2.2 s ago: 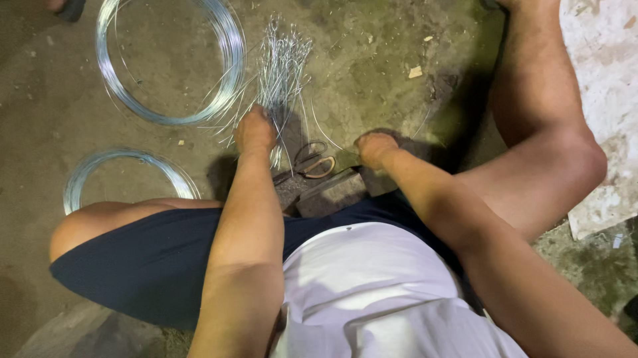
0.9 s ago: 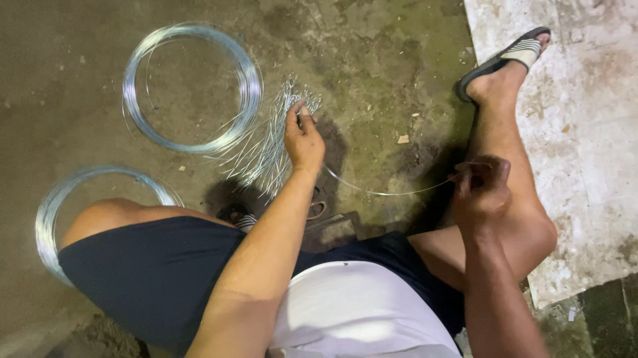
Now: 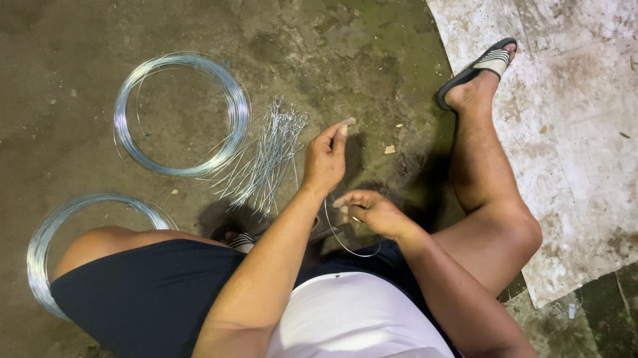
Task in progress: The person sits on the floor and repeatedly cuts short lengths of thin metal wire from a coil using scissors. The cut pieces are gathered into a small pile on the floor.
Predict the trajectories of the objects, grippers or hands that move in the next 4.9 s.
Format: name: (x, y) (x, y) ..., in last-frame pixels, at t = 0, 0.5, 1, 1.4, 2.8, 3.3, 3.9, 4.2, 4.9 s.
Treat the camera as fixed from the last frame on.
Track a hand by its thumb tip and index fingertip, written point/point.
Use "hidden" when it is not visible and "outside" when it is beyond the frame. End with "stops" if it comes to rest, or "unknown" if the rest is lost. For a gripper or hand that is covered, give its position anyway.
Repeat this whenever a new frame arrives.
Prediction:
single length of thin wire: (349, 251) (347, 205) (349, 201) (337, 166) (345, 151) (348, 146) (371, 134) (370, 161) (360, 139)
left hand: (345, 128)/(352, 120) (361, 144)/(363, 142) (363, 142)/(365, 143) (336, 122)/(342, 124) (233, 75)/(248, 78) (252, 68)/(265, 82) (392, 161)/(389, 150) (382, 167)/(382, 161) (377, 161)/(375, 161)
right hand: (346, 210)/(335, 205) (374, 142)/(377, 126) (373, 139)/(375, 130) (341, 172)/(339, 162) (416, 190)/(423, 189) (412, 187)/(417, 188) (393, 167)/(395, 168) (384, 173)/(383, 173) (385, 168)/(382, 170)

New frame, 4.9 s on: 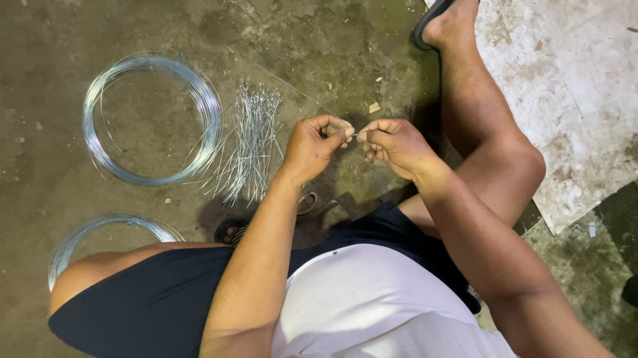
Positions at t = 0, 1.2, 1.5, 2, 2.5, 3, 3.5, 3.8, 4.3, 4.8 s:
single length of thin wire: (329, 112) (364, 118) (362, 116) (362, 116) (363, 117) (367, 128) (378, 122) (416, 101) (383, 111) (351, 122)
left hand: (351, 131)/(350, 132) (364, 137)/(362, 134) (365, 139)/(361, 147) (362, 138)/(362, 137) (366, 136)/(362, 137) (366, 141)/(368, 138) (362, 133)/(360, 125) (334, 142)/(343, 134) (276, 115)/(275, 110) (347, 129)/(356, 112)
right hand: (364, 136)/(362, 138) (382, 134)/(376, 141) (373, 141)/(371, 142) (380, 141)/(377, 136) (374, 137)/(372, 140) (382, 158)/(384, 149) (389, 115)/(400, 123) (492, 31)/(489, 67) outside (354, 122)/(358, 121)

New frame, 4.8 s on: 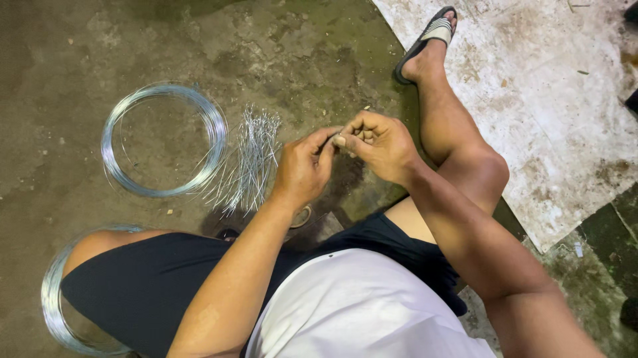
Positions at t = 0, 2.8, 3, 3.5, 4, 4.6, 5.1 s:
bundle of short cut wires: (252, 162) (252, 162) (246, 180) (259, 179) (268, 179) (289, 166) (297, 109)
right hand: (339, 138)/(342, 138) (260, 165)/(251, 144) (245, 176)/(235, 151) (266, 185)/(248, 171) (293, 173)/(252, 167) (286, 156)/(282, 155) (293, 118)/(299, 122)

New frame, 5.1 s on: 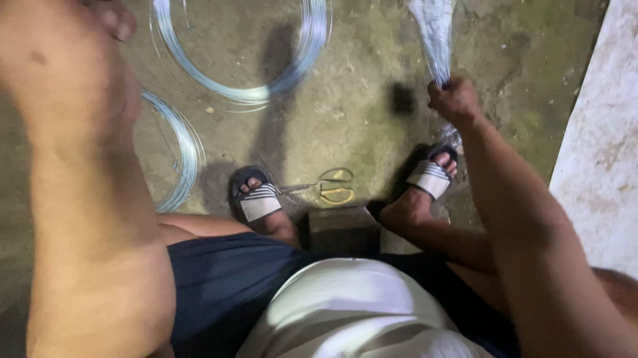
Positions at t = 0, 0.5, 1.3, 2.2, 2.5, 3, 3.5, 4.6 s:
bundle of short cut wires: (441, 70) (433, 60) (471, 53) stops
single length of thin wire: hidden hidden hidden hidden (220, 53) (289, 64) (400, 83) (435, 157)
left hand: outside outside outside (118, 12)/(138, 18) outside/(199, 2) (423, 193)/(416, 184) (287, 77)/(311, 54) (424, 192)/(440, 177)
right hand: (432, 86)/(431, 94) (416, 84)/(432, 69) (332, 33)/(330, 14) (329, 41)/(318, 41) (323, 155)/(312, 156) (437, 34)/(395, 10) (510, 195)/(480, 150) (460, 160)/(452, 136)

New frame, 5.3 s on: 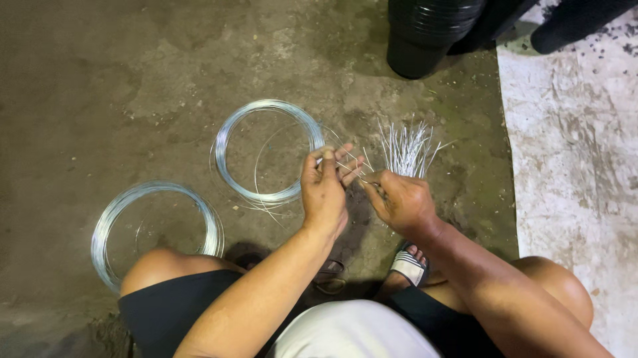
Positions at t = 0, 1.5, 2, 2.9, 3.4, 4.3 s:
single length of thin wire: (354, 173) (308, 174) (309, 169) (307, 161) (316, 179) (370, 200)
left hand: (329, 154)/(333, 148) (226, 116)/(230, 93) (232, 112)/(242, 93) (229, 111)/(238, 99) (365, 195)/(372, 185) (367, 204)/(372, 195)
right hand: (363, 187)/(374, 184) (377, 223)/(372, 231) (378, 221)/(373, 225) (375, 201)/(373, 206) (377, 201)/(375, 201) (383, 204)/(382, 211)

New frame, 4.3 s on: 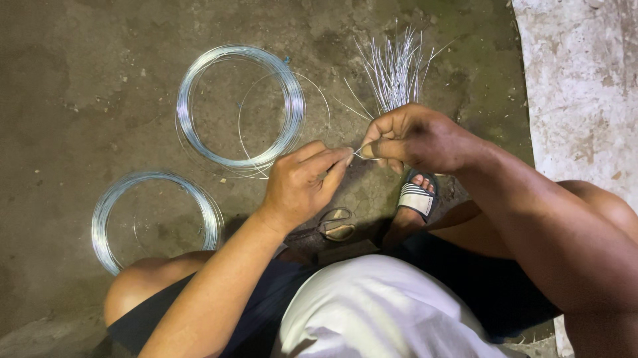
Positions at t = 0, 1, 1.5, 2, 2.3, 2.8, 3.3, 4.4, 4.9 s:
single length of thin wire: (351, 154) (339, 143) (334, 142) (349, 155) (338, 141) (340, 144) (351, 154) (342, 143) (338, 142)
left hand: (346, 161)/(349, 150) (338, 150)/(338, 142) (339, 146)/(340, 147) (349, 163)/(352, 159) (339, 148)/(337, 146) (342, 152)/(344, 148) (348, 160)/(350, 155) (341, 152)/(339, 147) (338, 150)/(338, 147)
right hand: (368, 153)/(369, 161) (352, 162)/(355, 159) (352, 149)/(342, 145) (363, 135)/(356, 132) (360, 169)/(351, 162) (356, 150)/(346, 148) (362, 137)/(354, 137) (357, 165)/(348, 158) (352, 139)/(344, 141)

